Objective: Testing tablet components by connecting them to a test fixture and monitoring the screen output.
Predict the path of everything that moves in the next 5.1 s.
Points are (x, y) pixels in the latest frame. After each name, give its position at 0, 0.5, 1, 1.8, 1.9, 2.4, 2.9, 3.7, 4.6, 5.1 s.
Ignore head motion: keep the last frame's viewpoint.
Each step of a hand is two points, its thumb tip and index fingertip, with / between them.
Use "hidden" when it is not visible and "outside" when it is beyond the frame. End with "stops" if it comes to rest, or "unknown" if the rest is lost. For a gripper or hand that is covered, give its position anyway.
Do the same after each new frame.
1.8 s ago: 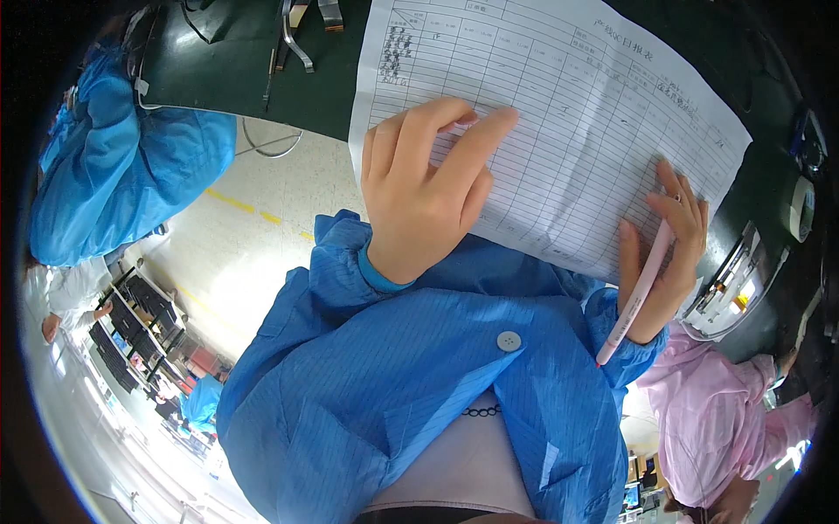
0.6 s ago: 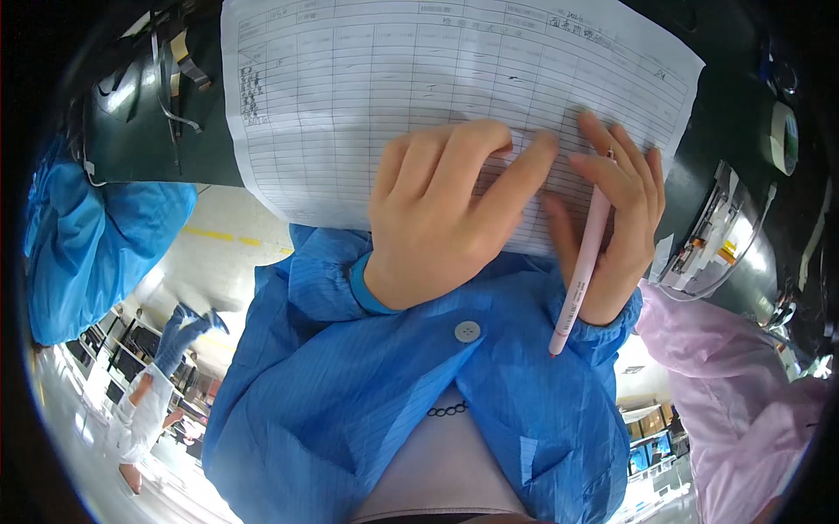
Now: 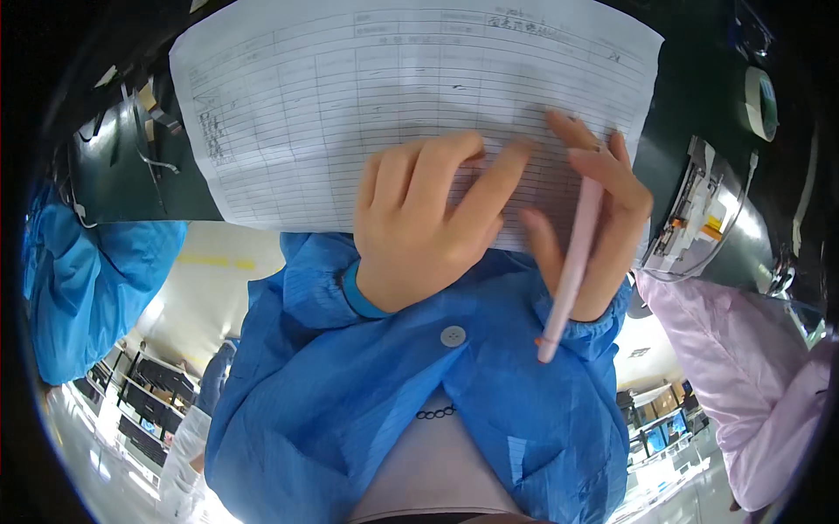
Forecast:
white paper report form: (413, 111) (394, 117) (375, 118) (439, 133) (472, 129) (472, 129) (472, 129) (537, 284) (550, 108) (777, 195)
pink pen: (574, 262) (640, 214) (635, 223) (639, 330) (631, 292) (607, 365) (572, 358) hidden hidden hidden
left hand: (468, 186)/(519, 148) (480, 181)/(513, 150) (475, 199)/(518, 144) (523, 204)/(565, 135) (551, 290)/(622, 221) (534, 424)/(552, 384) (248, 221)/(208, 202) (388, 378)/(400, 236) (432, 143)/(382, 29) (546, 145)/(588, 164)
right hand: (512, 202)/(576, 150) (562, 130)/(577, 151) (559, 132)/(577, 162) (650, 210)/(642, 179) (638, 178)/(645, 169) (607, 366)/(657, 363) (545, 318)/(538, 288) (522, 224)/(520, 214) (662, 207)/(643, 103) unknown

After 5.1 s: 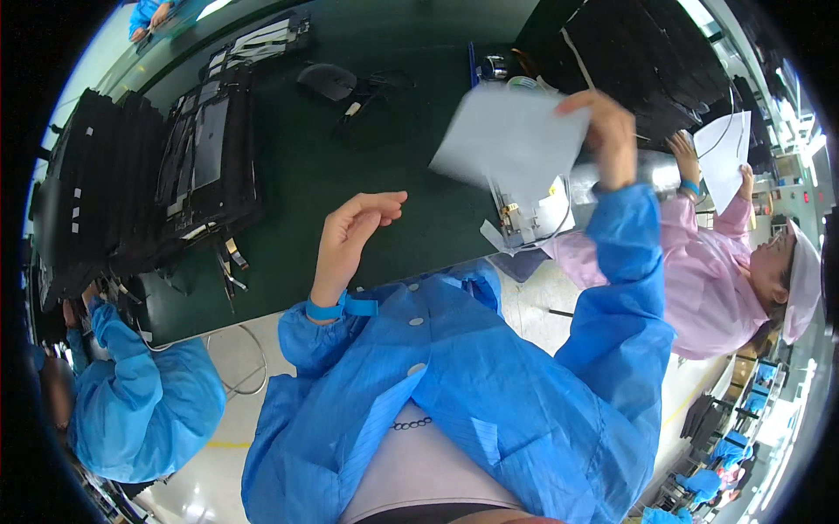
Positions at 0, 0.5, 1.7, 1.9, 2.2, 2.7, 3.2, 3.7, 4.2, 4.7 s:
white paper report form: (511, 141) (539, 76) (549, 88) stops
tablet screen assembly with flex cables: (203, 147) (203, 147) (206, 152) (204, 153) (205, 156) (208, 130) (319, 112) (377, 233) (366, 247) (371, 241)
left hand: (381, 215)/(399, 212) (334, 250)/(342, 232) (176, 246)/(174, 232) (179, 247)/(176, 234) (178, 244)/(172, 231) (206, 226)/(177, 212) (190, 237)/(187, 210) (366, 265)/(357, 227) (366, 241)/(358, 228) (284, 234)/(273, 218)
right hand: (585, 112)/(567, 116) (543, 120)/(532, 93) (245, 116)/(271, 88) (244, 117)/(269, 89) (244, 116)/(264, 95) (253, 76)/(258, 87) (339, 61)/(336, 38) (375, 191)/(340, 174) (386, 261)/(346, 205) (480, 206)/(458, 207)

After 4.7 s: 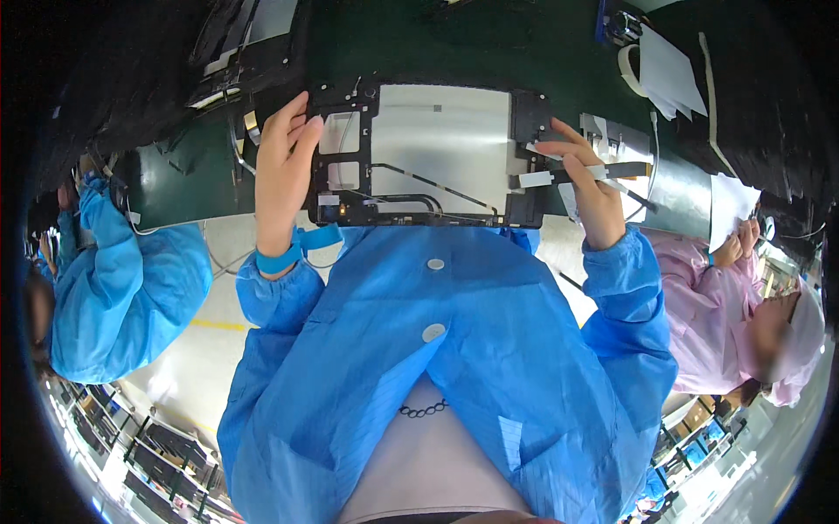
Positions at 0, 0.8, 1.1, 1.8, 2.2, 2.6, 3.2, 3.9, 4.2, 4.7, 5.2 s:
tablet screen assembly with flex cables: (430, 155) (432, 161) (428, 158) (437, 123) (454, 290) (448, 196) (433, 170) (417, 164) stops
left hand: (316, 120)/(307, 98) (307, 128)/(317, 106) (313, 109)/(321, 93) (110, 245)/(130, 148) (339, 386)/(355, 399) (291, 232)/(312, 211) (317, 205)/(315, 185) (568, 192)/(587, 156) (602, 159)/(590, 157) (559, 153)/(553, 154) (552, 152)/(545, 154)
right hand: (568, 160)/(542, 149) (569, 166)/(548, 138) (573, 165)/(551, 138) (583, 261)/(565, 203) (624, 246)/(584, 221) (583, 225)/(570, 177) (571, 182)/(592, 143) (611, 185)/(615, 169) (610, 184)/(619, 165) (593, 183)/(599, 165) (588, 184)/(592, 166)

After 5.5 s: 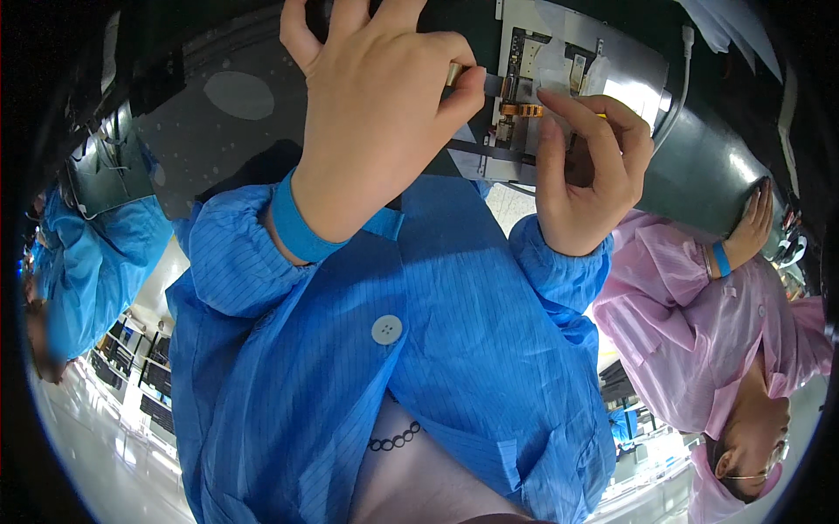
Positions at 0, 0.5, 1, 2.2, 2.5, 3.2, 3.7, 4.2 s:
left hand: (456, 76)/(439, 81) (459, 70)/(441, 74) (482, 70)/(469, 76) (487, 173)/(492, 158) (495, 168)/(493, 158) (511, 122)/(534, 112) (498, 120)/(515, 109) (481, 111)/(486, 106)
right hand: (542, 128)/(551, 101) (531, 129)/(536, 101) (533, 130)/(540, 100) (525, 174)/(536, 165) (534, 174)/(551, 163) (535, 139)/(554, 128) (520, 132)/(537, 120) (541, 142)/(541, 111)

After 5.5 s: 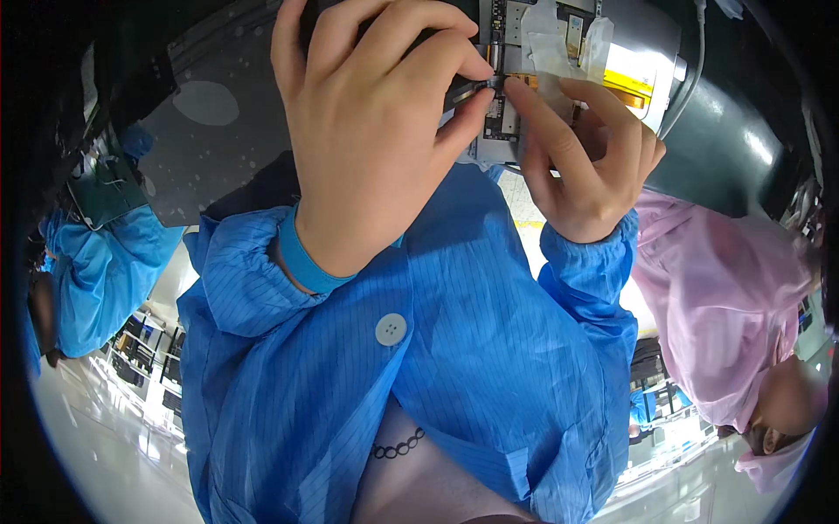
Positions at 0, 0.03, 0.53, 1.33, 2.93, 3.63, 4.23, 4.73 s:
left hand: (461, 92)/(465, 82) (460, 91)/(465, 81) (454, 90)/(455, 81) (474, 83)/(469, 79) (452, 86)/(444, 78) (469, 83)/(469, 76) (458, 74)/(459, 70) (455, 76)/(452, 70)
right hand: (536, 126)/(520, 92) (536, 126)/(519, 91) (537, 130)/(519, 85) (547, 144)/(526, 90) (521, 126)/(496, 77) (596, 149)/(591, 119) (557, 141)/(550, 105) (546, 128)/(533, 86)

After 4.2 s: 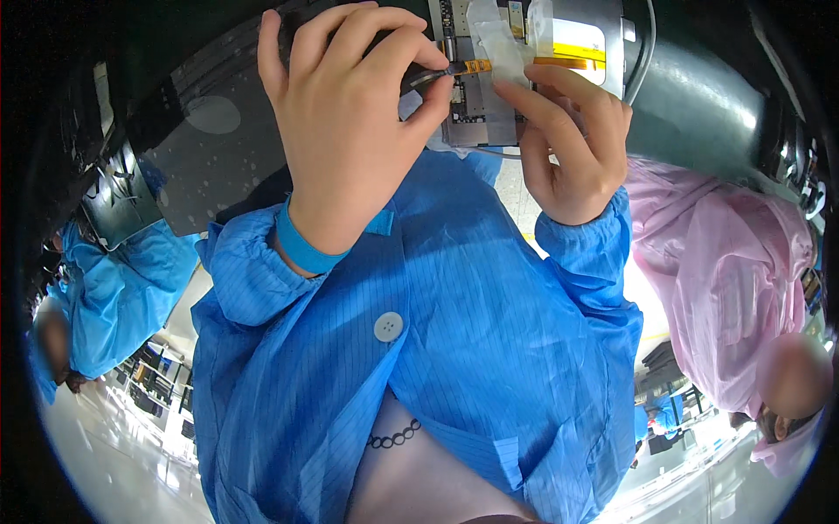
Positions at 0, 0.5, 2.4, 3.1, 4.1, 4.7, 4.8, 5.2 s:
tablet screen assembly with flex cables: (252, 128) (252, 128) (252, 128) (252, 128) (261, 123) (255, 130) (254, 131) (220, 153)
left hand: (424, 76)/(421, 71) (421, 79)/(415, 71) (409, 76)/(403, 68) (390, 139)/(386, 50) (160, 137)/(133, 106) (166, 132)/(146, 94) (167, 131)/(147, 94) (192, 187)/(126, 127)
right hand: (529, 128)/(510, 89) (517, 117)/(491, 75) (496, 108)/(450, 68) (605, 39)/outside (615, 42)/(582, 6) (628, 51)/(595, 9) (629, 51)/(597, 9) (592, 126)/(576, 63)

